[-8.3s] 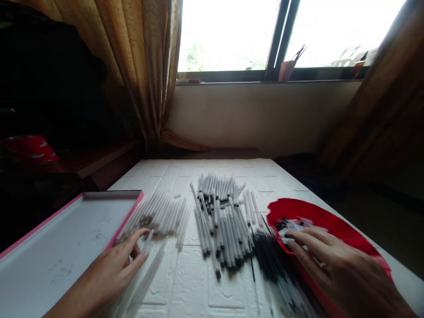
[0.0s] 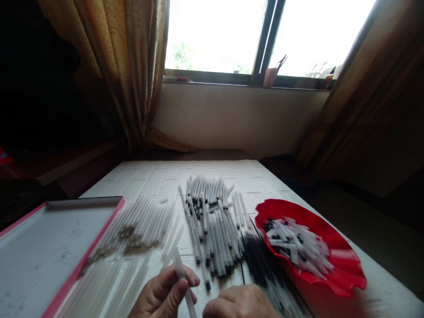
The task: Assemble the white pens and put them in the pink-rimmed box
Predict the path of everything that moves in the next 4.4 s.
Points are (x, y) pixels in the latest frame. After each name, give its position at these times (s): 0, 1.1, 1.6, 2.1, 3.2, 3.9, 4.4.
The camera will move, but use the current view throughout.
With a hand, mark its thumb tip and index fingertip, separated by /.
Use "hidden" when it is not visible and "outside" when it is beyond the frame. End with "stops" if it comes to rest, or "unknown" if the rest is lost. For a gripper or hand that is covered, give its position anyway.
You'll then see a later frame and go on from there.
bunch of white pens with black ends: (220, 245) (220, 245) (220, 245) (220, 245) (199, 243) (205, 254) (205, 253)

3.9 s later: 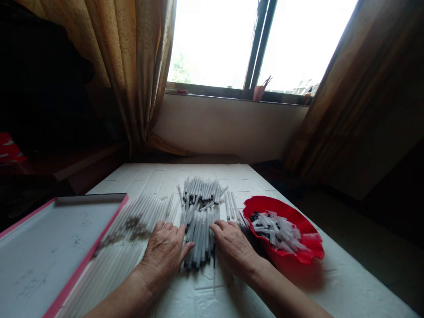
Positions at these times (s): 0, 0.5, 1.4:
bunch of white pens with black ends: (200, 238) (201, 238) (208, 233)
left hand: (189, 242)/(183, 232) (188, 250)/(185, 229) (190, 258)/(192, 232)
right hand: (220, 237)/(210, 236) (227, 275)/(225, 273) (214, 267)/(207, 252)

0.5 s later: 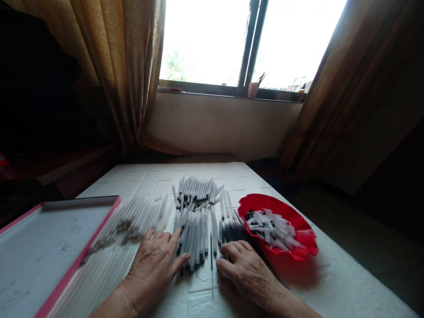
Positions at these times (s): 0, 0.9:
bunch of white pens with black ends: (195, 238) (202, 234)
left hand: (182, 251)/(179, 230) (185, 260)/(187, 233)
right hand: (222, 275)/(220, 273) (208, 268)/(202, 253)

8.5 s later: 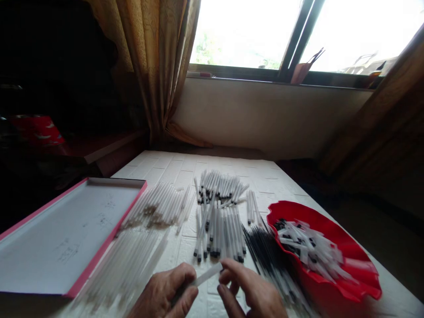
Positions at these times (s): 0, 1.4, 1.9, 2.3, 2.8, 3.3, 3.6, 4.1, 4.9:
translucent white pen barrel: (204, 277) (217, 305) (178, 264) (157, 242) hidden hidden hidden hidden hidden
translucent pen cap: hidden (238, 304) (270, 262) hidden hidden hidden hidden hidden hidden
white pen with black end: (198, 233) (198, 233) (198, 233) (198, 233) (198, 233) (198, 233) (195, 230) (191, 241) (222, 261)

